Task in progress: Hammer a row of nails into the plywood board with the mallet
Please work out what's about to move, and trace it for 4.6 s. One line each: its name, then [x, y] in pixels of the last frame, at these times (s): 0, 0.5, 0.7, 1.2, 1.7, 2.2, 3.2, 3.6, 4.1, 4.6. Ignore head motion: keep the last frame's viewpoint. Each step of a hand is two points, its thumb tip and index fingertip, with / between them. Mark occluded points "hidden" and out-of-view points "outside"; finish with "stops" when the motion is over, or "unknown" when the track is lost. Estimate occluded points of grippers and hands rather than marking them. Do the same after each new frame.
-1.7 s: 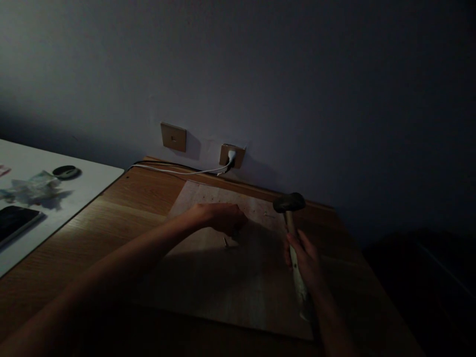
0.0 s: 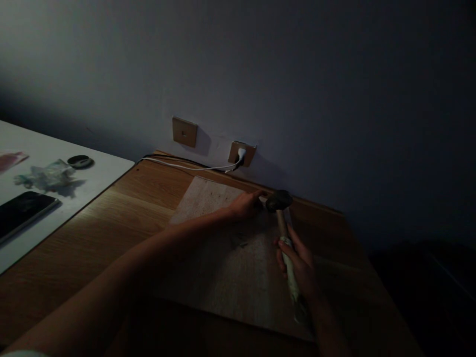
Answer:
rubber mallet with pale handle: [286, 243] [282, 244] [283, 243] [281, 241] [280, 241] [282, 240] [280, 240] [272, 238] [272, 240] [280, 237]
left hand: [258, 210]/[267, 197] [259, 209]/[267, 199] [259, 209]/[267, 199] [238, 236]/[242, 232] [246, 208]/[253, 206] [251, 201]/[257, 200] [252, 207]/[255, 207] [250, 206]/[258, 195] [251, 207]/[258, 196] [245, 245]/[246, 236]
right hand: [277, 239]/[277, 223] [274, 239]/[278, 222] [273, 238]/[277, 223] [275, 237]/[281, 221] [273, 237]/[278, 220] [276, 237]/[280, 219] [273, 238]/[277, 218] [266, 236]/[270, 216] [263, 236]/[267, 217] [273, 234]/[281, 217]

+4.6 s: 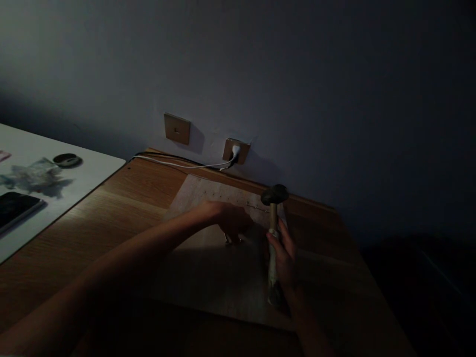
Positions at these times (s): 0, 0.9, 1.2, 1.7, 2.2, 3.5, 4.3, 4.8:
rubber mallet with pale handle: [274, 234] [270, 234] [269, 233] [269, 234] [258, 229] [253, 231] [255, 232] [251, 233]
left hand: [240, 243]/[240, 234] [234, 199]/[238, 199] [232, 199]/[237, 200] [233, 201]/[237, 202] [234, 201]/[243, 195] stops
right hand: [267, 231]/[275, 214] [264, 232]/[271, 213] [263, 232]/[270, 213] [263, 233]/[269, 213] [252, 226]/[257, 209] [248, 229]/[245, 217] [249, 229]/[253, 212] [245, 230]/[250, 212]

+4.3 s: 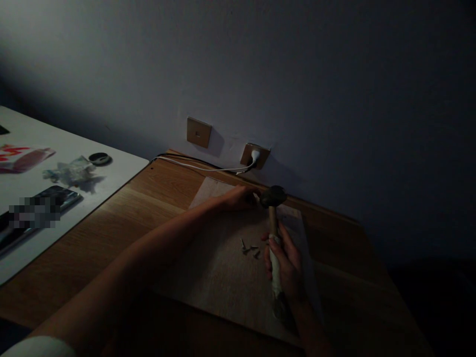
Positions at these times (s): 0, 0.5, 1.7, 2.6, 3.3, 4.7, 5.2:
rubber mallet with pale handle: [274, 240] [270, 241] [279, 241] [268, 232] [261, 233] [286, 233] [284, 232]
left hand: [251, 207]/[261, 200] [252, 208]/[261, 199] [241, 202]/[247, 201] [243, 203]/[250, 199] [242, 204]/[250, 193] [236, 205]/[240, 208] [233, 197]/[233, 201]
right hand: [270, 237]/[272, 219] [265, 238]/[268, 219] [275, 236]/[275, 220] [263, 228]/[264, 214] [257, 231]/[258, 215] [284, 229]/[282, 223] [282, 229]/[282, 216]

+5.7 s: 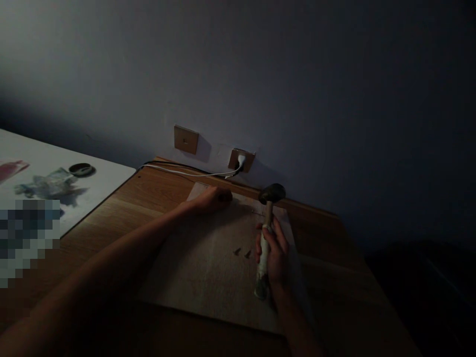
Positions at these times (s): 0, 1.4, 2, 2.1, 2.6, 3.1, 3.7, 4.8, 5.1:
rubber mallet with pale handle: [266, 231] [241, 234] [243, 233] [246, 232] [266, 227] [264, 227] [261, 229] [255, 231] [253, 230]
small metal nail: [237, 252] hidden hidden hidden hidden hidden [222, 195] stops
left hand: [223, 203]/[229, 202] [226, 204]/[233, 193] [225, 204]/[233, 194] [225, 204]/[233, 195] [236, 226]/[237, 224] [233, 242]/[232, 242] [216, 198]/[218, 203] [223, 201]/[225, 203] [220, 200]/[225, 201]
right hand: [263, 227]/[264, 214] [236, 231]/[237, 216] [237, 230]/[239, 215] [241, 229]/[241, 215] [263, 224]/[261, 219] [262, 223]/[259, 221] [259, 224]/[255, 221] [252, 225]/[248, 222] [248, 226]/[246, 221]

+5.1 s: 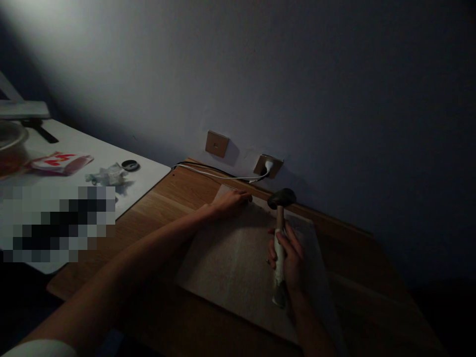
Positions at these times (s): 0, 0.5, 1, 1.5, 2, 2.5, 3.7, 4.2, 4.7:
rubber mallet with pale handle: [280, 236] [270, 236] [261, 232] [258, 235] [263, 234] [290, 231] [282, 230] [259, 224] [255, 227]
left hand: [245, 203]/[249, 204] [242, 204]/[252, 197] [243, 204]/[247, 197] [243, 204]/[248, 197] [242, 205]/[248, 197] [267, 258]/[274, 259] [236, 202]/[239, 202] [235, 203]/[242, 192] [235, 203]/[242, 189]
right hand: [275, 231]/[272, 227] [265, 231]/[260, 222] [254, 230]/[256, 215] [253, 231]/[256, 215] [258, 232]/[258, 216] [290, 229]/[286, 225] [281, 228]/[275, 223] [255, 223]/[254, 209] [251, 225]/[249, 211]

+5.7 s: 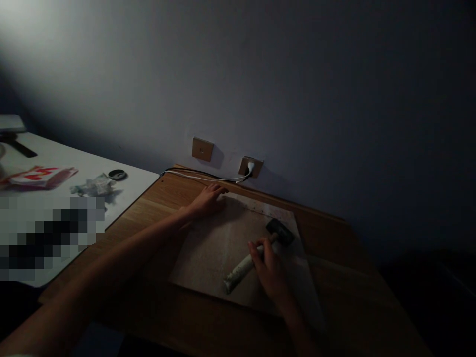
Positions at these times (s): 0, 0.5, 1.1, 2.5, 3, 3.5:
rubber mallet with pale handle: [261, 252] [335, 286] stops
plywood board: [245, 254] [247, 248] [310, 274] [312, 272] [253, 260] [245, 256]
small metal nail: [262, 212] [284, 221] stops
left hand: [222, 205]/[227, 194] [196, 234]/[200, 224] [262, 280]/[272, 267] [267, 281]/[274, 280] [197, 264]/[206, 261] [206, 232]/[212, 227]
right hand: [249, 244]/[252, 249] [280, 282]/[277, 264] [362, 322]/[355, 304] outside/[383, 346] [332, 344]/[323, 328] [316, 277]/[308, 269]

